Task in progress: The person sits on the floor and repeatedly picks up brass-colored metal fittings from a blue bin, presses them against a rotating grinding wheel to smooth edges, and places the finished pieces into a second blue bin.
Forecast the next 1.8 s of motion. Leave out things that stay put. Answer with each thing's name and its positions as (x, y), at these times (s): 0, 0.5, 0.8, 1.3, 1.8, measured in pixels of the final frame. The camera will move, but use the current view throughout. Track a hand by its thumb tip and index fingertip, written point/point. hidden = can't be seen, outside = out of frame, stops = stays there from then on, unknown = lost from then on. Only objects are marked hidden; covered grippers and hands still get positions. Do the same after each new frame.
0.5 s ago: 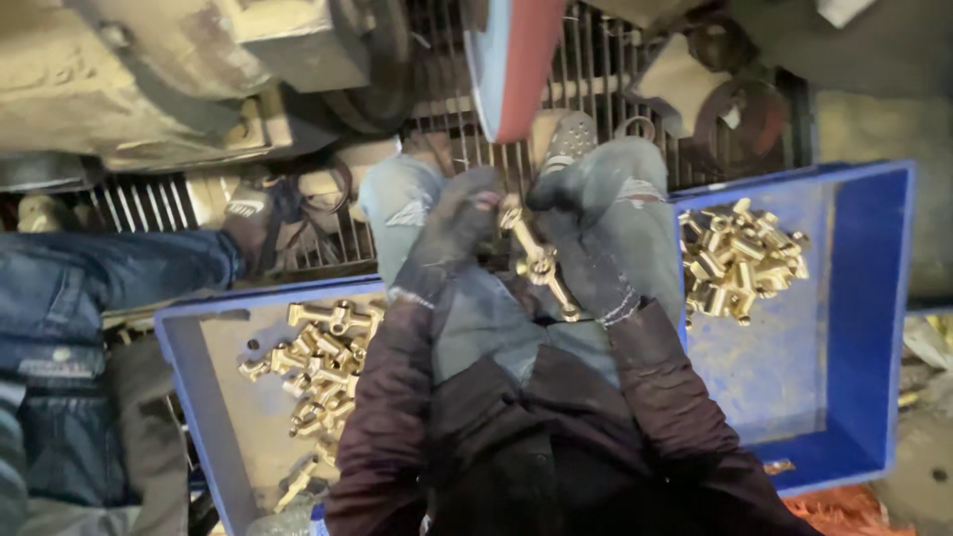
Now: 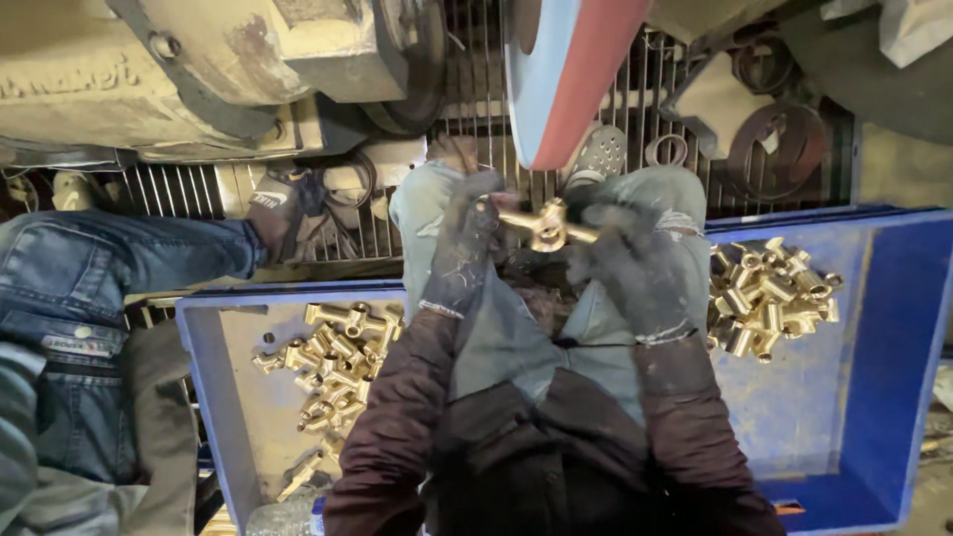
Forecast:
brass cross-shaped fitting: (548, 226) (551, 170) (542, 157) (552, 156) (553, 196)
left hand: (484, 202)/(493, 179) (484, 149)/(490, 145) (503, 122)/(503, 106) (480, 147)/(496, 145) (497, 177)/(499, 187)
right hand: (596, 242)/(588, 227) (606, 155)/(590, 149) (581, 178)/(589, 159) (599, 120)/(590, 143) (607, 176)/(599, 174)

